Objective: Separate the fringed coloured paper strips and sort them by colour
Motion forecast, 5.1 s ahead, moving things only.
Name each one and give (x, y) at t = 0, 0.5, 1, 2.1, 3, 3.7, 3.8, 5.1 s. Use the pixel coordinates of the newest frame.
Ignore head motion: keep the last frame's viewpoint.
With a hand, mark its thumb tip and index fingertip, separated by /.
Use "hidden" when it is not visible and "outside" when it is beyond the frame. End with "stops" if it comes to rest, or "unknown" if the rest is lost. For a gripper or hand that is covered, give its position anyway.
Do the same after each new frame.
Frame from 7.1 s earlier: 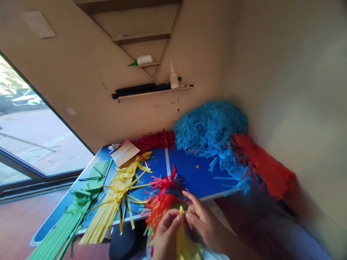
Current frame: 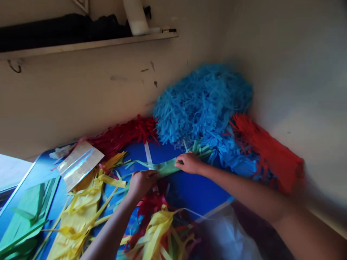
left hand: (156, 174)/(157, 176) (157, 171)/(157, 173) (157, 171)/(156, 173) (157, 176)/(162, 175) (155, 168)/(154, 173) (155, 167)/(154, 169) (156, 168)/(159, 166) (158, 168)/(158, 172)
right hand: (175, 164)/(177, 165) (178, 163)/(178, 164) (176, 160)/(177, 162) (178, 172)/(172, 168) (175, 160)/(178, 161) (174, 159)/(176, 157) (174, 158)/(174, 157) (178, 161)/(180, 161)

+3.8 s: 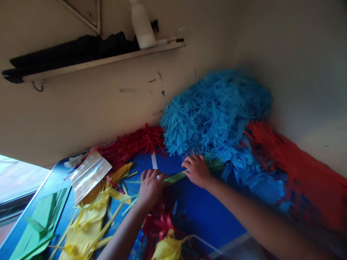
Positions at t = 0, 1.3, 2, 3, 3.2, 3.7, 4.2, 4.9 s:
left hand: (163, 182)/(166, 180) (166, 183)/(165, 187) (166, 183)/(174, 184) (168, 179)/(172, 180) (166, 180)/(170, 182) (164, 180)/(167, 181) (163, 183)/(165, 184) (164, 184)/(176, 181)
right hand: (183, 172)/(183, 170) (188, 174)/(190, 175) (181, 178)/(182, 179) (179, 174)/(180, 176) (179, 177)/(181, 175) (179, 174)/(179, 176) (183, 175)/(185, 176) (184, 173)/(185, 174)

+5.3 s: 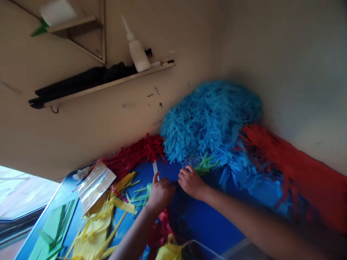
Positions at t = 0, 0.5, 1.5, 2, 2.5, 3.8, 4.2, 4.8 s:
green fringed paper strip: (177, 182) (176, 181) hidden hidden outside hidden outside outside
right hand: (179, 180)/(180, 183) (179, 180)/(180, 184) (232, 147)/(223, 154) outside/(335, 105) outside (192, 182)/(193, 182) (193, 180)/(192, 180) outside

